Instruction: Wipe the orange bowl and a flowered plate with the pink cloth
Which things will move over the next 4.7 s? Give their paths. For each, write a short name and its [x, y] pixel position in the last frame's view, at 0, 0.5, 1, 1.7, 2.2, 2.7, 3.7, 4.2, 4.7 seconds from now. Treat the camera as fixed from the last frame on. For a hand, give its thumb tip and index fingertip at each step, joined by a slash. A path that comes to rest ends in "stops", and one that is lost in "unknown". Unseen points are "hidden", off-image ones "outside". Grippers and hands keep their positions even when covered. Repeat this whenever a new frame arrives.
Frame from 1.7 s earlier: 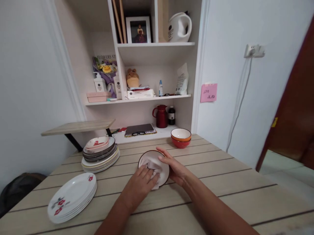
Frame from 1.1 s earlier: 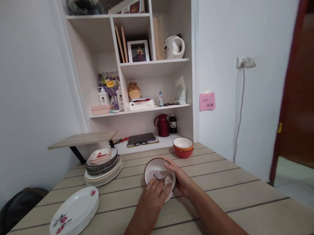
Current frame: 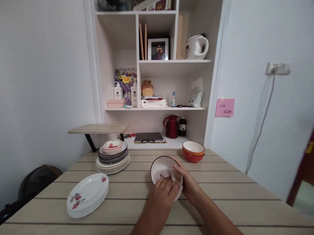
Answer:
orange bowl with white inside: [166, 172] [170, 176] [164, 169] [172, 178] [168, 180] [167, 183] [164, 176] [163, 174] [170, 177]
pink cloth: [169, 178] [171, 181] [170, 178] [172, 191] [171, 191] [169, 193] [162, 180] [165, 176] [168, 179]
left hand: [173, 191]/[178, 182] [173, 190]/[176, 185] [172, 192]/[178, 181] [170, 197]/[178, 184] [177, 205]/[176, 182] [179, 222]/[175, 188] [169, 193]/[173, 187] [172, 192]/[178, 181] [170, 192]/[176, 186]
right hand: [174, 164]/[169, 158] [176, 170]/[172, 157] [173, 165]/[169, 157] [175, 165]/[170, 159] [171, 169]/[167, 162] [167, 171]/[164, 167] [170, 170]/[167, 168] [169, 169]/[167, 160] [176, 171]/[171, 157]

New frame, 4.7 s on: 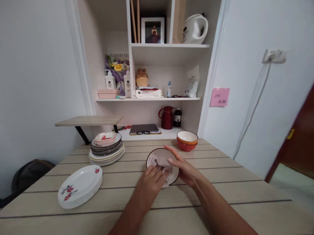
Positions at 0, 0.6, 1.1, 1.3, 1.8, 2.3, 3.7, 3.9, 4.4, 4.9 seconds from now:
orange bowl with white inside: [163, 166] [156, 158] [168, 166] [164, 164] [152, 158] [164, 166] [166, 160] [164, 160] [160, 162] [162, 163]
pink cloth: [162, 167] [156, 160] [168, 171] [163, 167] [153, 163] [165, 172] [171, 175] [168, 174] [165, 174] [161, 166]
left hand: [163, 179]/[169, 173] [159, 175]/[166, 167] [168, 180]/[173, 175] [165, 179]/[169, 173] [158, 174]/[163, 167] [166, 177]/[171, 173] [158, 171]/[164, 167] [155, 175]/[164, 165] [166, 182]/[163, 160] [161, 174]/[165, 172]
right hand: [169, 159]/[165, 147] [161, 161]/[162, 145] [171, 161]/[164, 148] [170, 160]/[166, 145] [158, 166]/[159, 145] [170, 155]/[163, 149] [173, 156]/[168, 147] [170, 157]/[166, 147] [166, 158]/[163, 148] [167, 155]/[164, 147]

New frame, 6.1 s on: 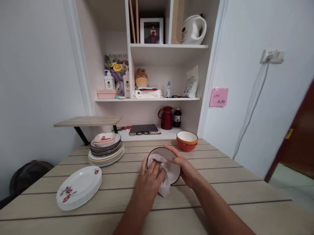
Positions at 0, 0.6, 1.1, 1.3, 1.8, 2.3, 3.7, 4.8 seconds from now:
orange bowl with white inside: [164, 165] [161, 164] [159, 163] [157, 161] [158, 161] [162, 167] [165, 168] [165, 168]
pink cloth: [162, 172] [161, 167] [157, 164] [156, 163] [158, 165] [160, 169] [164, 175] [168, 178]
left hand: [161, 175]/[164, 171] [170, 190]/[168, 173] [162, 178]/[164, 173] [161, 176]/[165, 172] [162, 176]/[167, 170] [162, 179]/[165, 177] [163, 179]/[166, 177] [164, 182]/[169, 179]
right hand: [170, 161]/[164, 146] [166, 156]/[164, 150] [165, 157]/[164, 148] [167, 158]/[164, 146] [163, 160]/[163, 152] [167, 159]/[164, 150] [172, 159]/[165, 147] [174, 171]/[162, 151]

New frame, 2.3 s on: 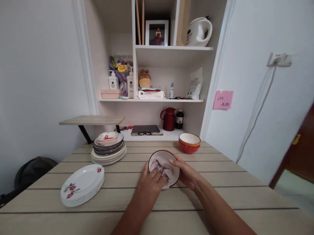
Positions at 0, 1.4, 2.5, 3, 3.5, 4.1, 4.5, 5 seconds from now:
pink cloth: [162, 170] [166, 177] [170, 180] [165, 178] [162, 175] [162, 176] [161, 175] [166, 171]
left hand: [164, 180]/[167, 179] [165, 180]/[168, 179] [166, 183]/[171, 181] [156, 185]/[167, 177] [154, 190]/[166, 180] [158, 189]/[165, 180] [159, 190]/[165, 172] [162, 194]/[170, 170]
right hand: [170, 160]/[166, 152] [175, 160]/[168, 148] [177, 173]/[165, 152] [168, 167]/[164, 154] [165, 167]/[164, 153] [164, 169]/[164, 155] [164, 171]/[165, 159] [173, 168]/[176, 160]

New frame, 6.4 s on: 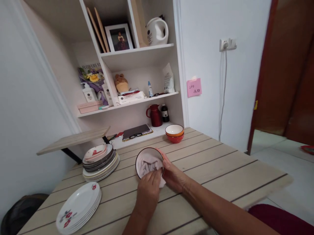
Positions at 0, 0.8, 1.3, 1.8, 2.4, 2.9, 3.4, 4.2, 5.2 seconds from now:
orange bowl with white inside: [151, 164] [157, 165] [152, 166] [157, 164] [159, 162] [168, 156] [158, 165] [159, 161] [155, 164]
pink cloth: [152, 168] [157, 167] [156, 170] [158, 169] [163, 169] [166, 161] [159, 169] [160, 165] [156, 167]
left hand: [158, 181]/[162, 171] [160, 179]/[165, 176] [161, 180]/[166, 169] [160, 177]/[164, 175] [163, 179]/[168, 173] [169, 190]/[167, 167] [163, 179]/[168, 173] [155, 170]/[153, 160] [153, 174]/[146, 158]
right hand: [164, 161]/[156, 149] [164, 161]/[161, 148] [159, 163]/[157, 154] [164, 160]/[161, 149] [166, 159]/[163, 149] [172, 154]/[171, 150] [164, 161]/[162, 153] [163, 163]/[162, 162] [159, 169]/[161, 161]

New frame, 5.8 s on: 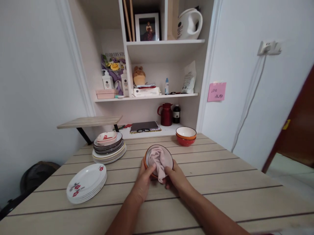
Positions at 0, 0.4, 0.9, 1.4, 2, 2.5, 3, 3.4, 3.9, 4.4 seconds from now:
orange bowl with white inside: [159, 162] [158, 162] [158, 164] [162, 164] [158, 165] [159, 164] [160, 166] [157, 166] [158, 164] [152, 166]
pink cloth: [159, 163] [156, 164] [157, 166] [158, 168] [159, 173] [160, 174] [162, 177] [159, 173] [160, 175] [154, 171]
left hand: [156, 163]/[153, 153] [154, 161]/[154, 155] [154, 160]/[154, 153] [157, 162]/[156, 154] [154, 161]/[155, 156] [155, 162]/[151, 153] [155, 165]/[154, 155] [148, 160]/[153, 155] [154, 165]/[153, 154] [142, 159]/[150, 155]
right hand: [162, 168]/[163, 162] [163, 165]/[169, 151] [160, 170]/[160, 154] [152, 182]/[155, 157] [167, 185]/[155, 181] [166, 186]/[155, 180] [164, 185]/[155, 181] [168, 187]/[156, 181] [167, 190]/[154, 179] [160, 178]/[153, 182]

